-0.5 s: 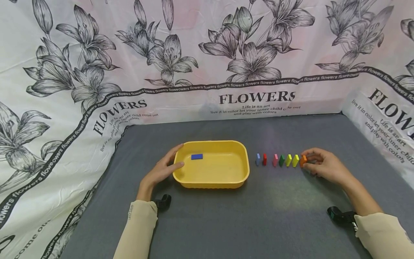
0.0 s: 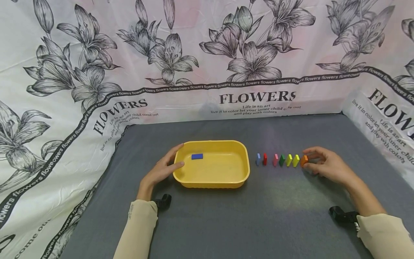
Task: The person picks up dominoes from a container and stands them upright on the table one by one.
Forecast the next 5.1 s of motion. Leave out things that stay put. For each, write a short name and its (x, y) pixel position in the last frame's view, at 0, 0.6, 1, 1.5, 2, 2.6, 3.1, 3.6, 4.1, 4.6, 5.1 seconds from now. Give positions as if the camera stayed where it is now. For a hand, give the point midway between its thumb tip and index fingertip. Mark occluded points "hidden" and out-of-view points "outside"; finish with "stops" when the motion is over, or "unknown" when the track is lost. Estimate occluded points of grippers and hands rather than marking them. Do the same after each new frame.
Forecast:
dark blue domino: (197, 156) (197, 156) (197, 156) (197, 156) (197, 156) (197, 156) (197, 158) (197, 160) (199, 160) (205, 151) (220, 142)
right hand: (304, 158) (284, 143) (255, 147) (229, 152) (209, 155) (201, 156) (199, 158) (200, 160) (202, 161) (206, 152) (221, 141)

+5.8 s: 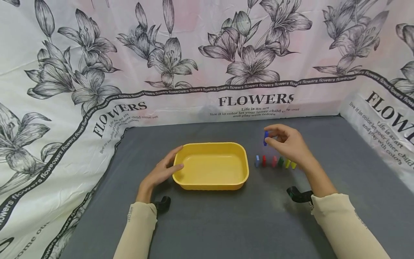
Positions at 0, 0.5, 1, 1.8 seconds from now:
dark blue domino: (266, 138) (295, 142) (314, 152) (310, 163)
right hand: (267, 135) (296, 139) (315, 150) (311, 160)

